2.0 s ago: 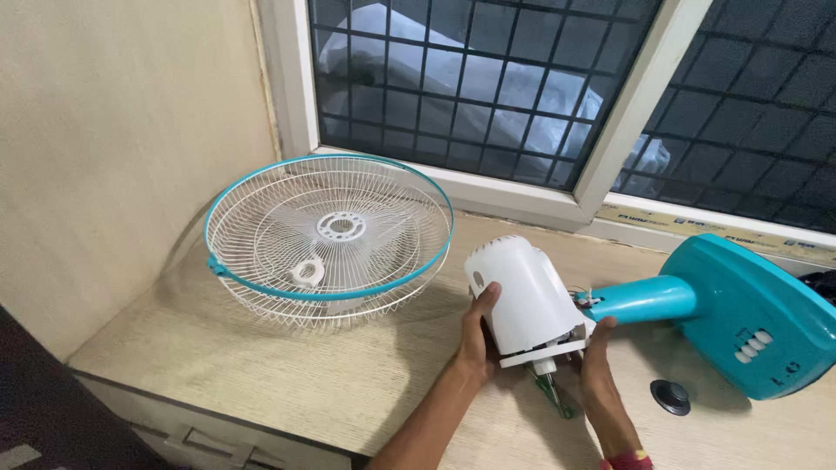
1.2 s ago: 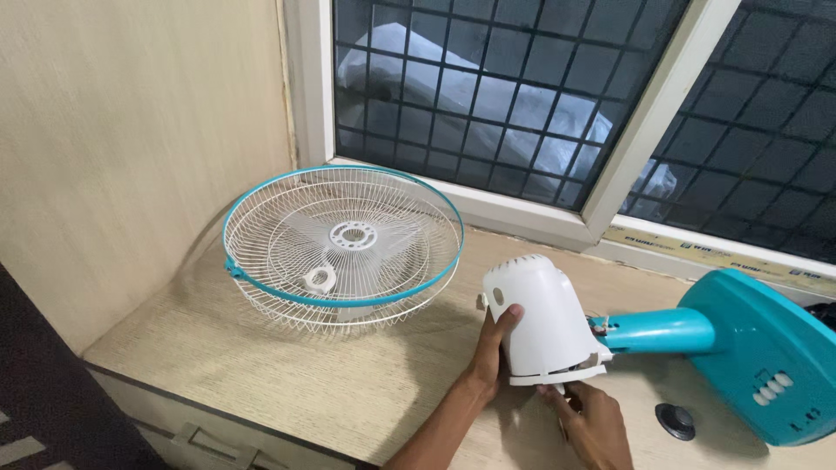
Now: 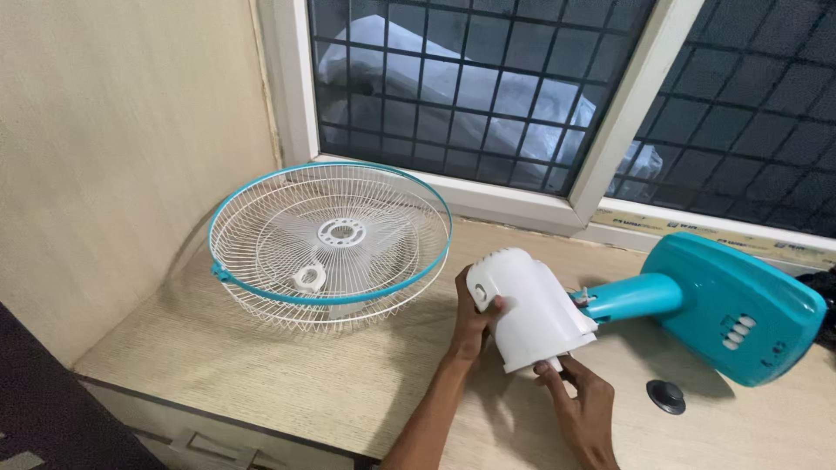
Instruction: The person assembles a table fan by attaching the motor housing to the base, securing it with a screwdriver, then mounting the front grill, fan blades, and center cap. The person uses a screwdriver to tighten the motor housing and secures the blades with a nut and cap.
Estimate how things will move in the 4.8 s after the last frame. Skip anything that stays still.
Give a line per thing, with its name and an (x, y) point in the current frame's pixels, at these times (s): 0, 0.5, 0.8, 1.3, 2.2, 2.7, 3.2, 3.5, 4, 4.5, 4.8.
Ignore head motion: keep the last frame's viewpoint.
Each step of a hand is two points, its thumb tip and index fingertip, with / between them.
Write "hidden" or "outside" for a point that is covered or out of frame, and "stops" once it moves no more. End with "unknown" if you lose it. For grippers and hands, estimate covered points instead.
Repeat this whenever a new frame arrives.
teal table fan body: (703, 300) (697, 297) (694, 298) (687, 288) (695, 290) (695, 292) (694, 292) (697, 294) (684, 287) (692, 286) (683, 284)
white motor housing: (529, 309) (522, 310) (519, 312) (510, 310) (509, 314) (521, 319) (510, 316) (514, 313) (510, 312) (520, 300) (510, 301)
left hand: (507, 295)/(477, 259) (506, 297)/(474, 269) (502, 299)/(473, 272) (486, 291)/(477, 284) (555, 339)/(551, 310) (524, 279)/(514, 247) (478, 293)/(446, 276) (480, 287)/(472, 282) (477, 289)/(462, 273) (484, 293)/(502, 291) (464, 292)/(494, 294)
right hand: (542, 365)/(548, 354) (534, 362)/(536, 374) (532, 359)/(535, 368) (530, 342)/(535, 361) (526, 359)/(533, 368) (519, 360)/(536, 363) (520, 360)/(542, 360) (530, 360)/(539, 360) (528, 363)/(536, 367) (536, 351)/(542, 360) (526, 346)/(533, 355)

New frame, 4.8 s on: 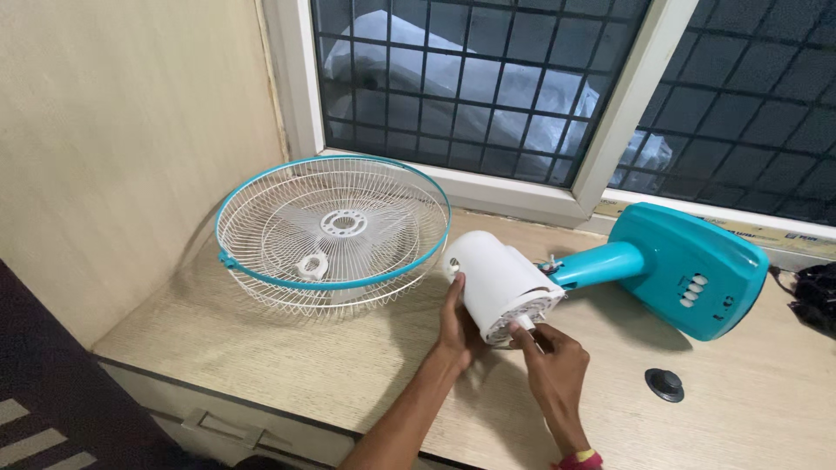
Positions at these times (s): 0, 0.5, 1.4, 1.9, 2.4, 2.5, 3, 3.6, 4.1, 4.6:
white motor housing: (500, 285) (491, 279) (488, 279) (489, 282) (493, 279) (495, 279) (490, 276) (493, 278) (496, 277) (509, 262)
left hand: (456, 276)/(487, 280) (472, 280)/(496, 287) (469, 276)/(498, 284) (469, 279)/(494, 283) (474, 290)/(491, 292) (467, 284)/(484, 289) (481, 290)/(481, 276) (478, 287)/(486, 283) (454, 274)/(472, 272) (515, 317)/(464, 256)
right hand: (514, 326)/(522, 335) (522, 297)/(515, 311) (537, 312)/(527, 301) (533, 310)/(533, 306) (514, 307)/(512, 341) (506, 311)/(506, 342) (506, 318)/(504, 341) (502, 320)/(503, 343) (502, 320)/(500, 343) (524, 304)/(515, 327)

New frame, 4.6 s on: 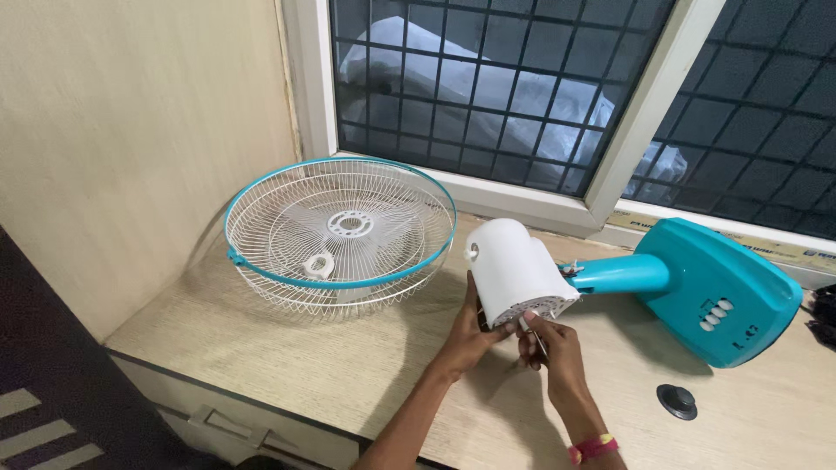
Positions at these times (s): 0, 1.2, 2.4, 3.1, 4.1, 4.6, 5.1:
teal table fan body: (690, 285) (694, 281) (688, 277) (684, 287) (683, 283) (680, 283) (672, 277)
white motor housing: (516, 272) (528, 279) (524, 285) (512, 292) (506, 279) (503, 281) (500, 284)
left hand: (521, 328)/(471, 264) (508, 299)/(469, 248) (506, 338)/(474, 246) (486, 292)/(461, 255) (499, 315)/(455, 257) (503, 312)/(463, 256) (498, 305)/(451, 266)
right hand: (531, 315)/(521, 338) (558, 320)/(548, 344) (556, 327)/(560, 352) (532, 325)/(528, 360) (542, 317)/(513, 339) (551, 330)/(544, 321) (546, 323)/(531, 316)

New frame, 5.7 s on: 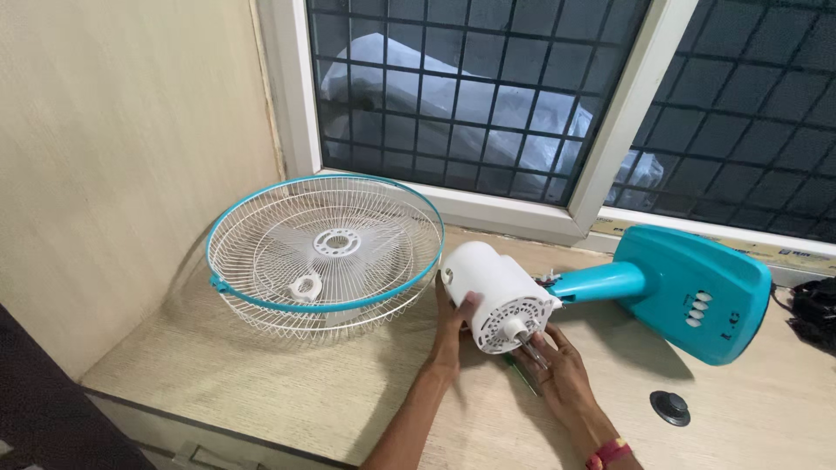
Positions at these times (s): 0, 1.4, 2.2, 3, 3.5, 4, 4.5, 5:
teal table fan body: (669, 289) (659, 285) (621, 235) (595, 231) (632, 270) (683, 335) stops
white motor housing: (496, 295) (490, 305) (483, 289) (499, 294) (475, 314) (469, 299) (474, 295) (471, 309)
left hand: (471, 301)/(440, 273) (478, 299)/(447, 287) (475, 290)/(442, 299) (518, 314)/(471, 257) (488, 320)/(462, 270) (509, 319)/(440, 259) (512, 312)/(463, 262) (468, 284)/(417, 248)
right hand: (540, 337)/(532, 324) (546, 314)/(540, 296) (514, 280)/(510, 242) (539, 234)/(519, 233) (513, 302)/(514, 270) (511, 308)/(505, 287) (512, 308)/(511, 278) (495, 332)/(499, 287)

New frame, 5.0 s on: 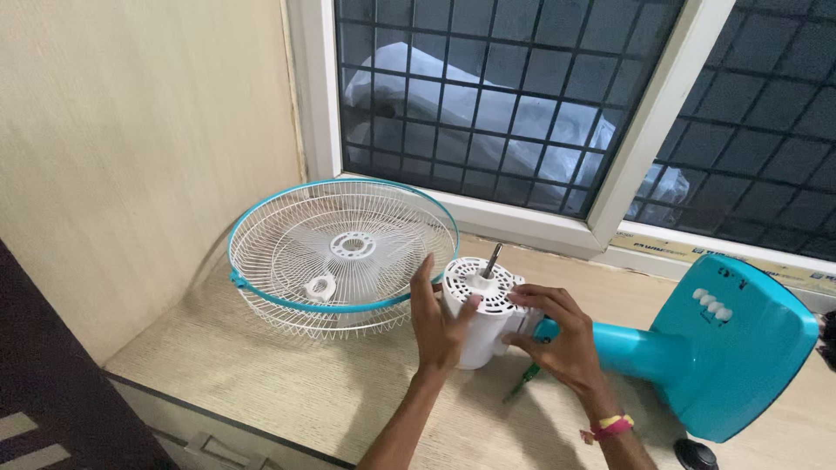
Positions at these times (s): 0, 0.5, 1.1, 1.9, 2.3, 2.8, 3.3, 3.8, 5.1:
teal table fan body: (703, 351) (696, 346) (701, 349) (703, 352) (702, 358) (703, 357) (695, 352) (664, 331) (678, 326)
left hand: (478, 294)/(428, 255) (482, 292)/(459, 264) (473, 281)/(460, 267) (458, 291)/(454, 268) (429, 285)/(459, 276) (449, 293)/(465, 281) (461, 285)/(464, 292) (457, 280)/(458, 293) (461, 298)/(464, 270)
right hand: (504, 343)/(510, 298) (506, 335)/(514, 296) (504, 320)/(515, 298) (521, 296)/(529, 268) (525, 295)/(518, 299) (521, 302)/(518, 297) (496, 272)/(487, 277) (486, 266)/(469, 277) (466, 306)/(478, 259)

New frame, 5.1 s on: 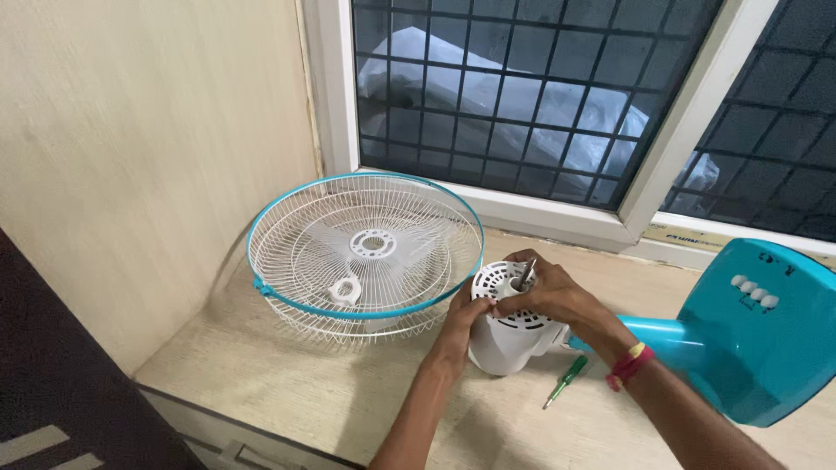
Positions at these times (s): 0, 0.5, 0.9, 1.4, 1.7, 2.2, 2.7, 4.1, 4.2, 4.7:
teal table fan body: (731, 338) (742, 347) (744, 352) (745, 359) (751, 358) (750, 355) (747, 355) (781, 387) stops
white motor housing: (511, 325) (515, 326) (513, 332) (516, 339) (518, 337) (512, 331) (512, 319) (518, 346) (518, 346) (521, 337)
left hand: (491, 305)/(491, 274) (488, 315)/(494, 284) (492, 316)/(495, 292) (506, 292)/(511, 292) (504, 294)/(507, 293) (504, 285)/(506, 290) (513, 272)/(507, 274) (494, 320)/(518, 318) (500, 324)/(520, 319) (541, 374)/(519, 308)
right hand: (497, 313)/(507, 263) (561, 286)/(547, 273) (562, 303)/(545, 299) (560, 314)/(541, 308) (568, 357)/(545, 302) (558, 343)/(542, 298) (555, 335)/(545, 290) (554, 397)/(546, 334) (563, 392)/(547, 342) (595, 376)/(595, 308)

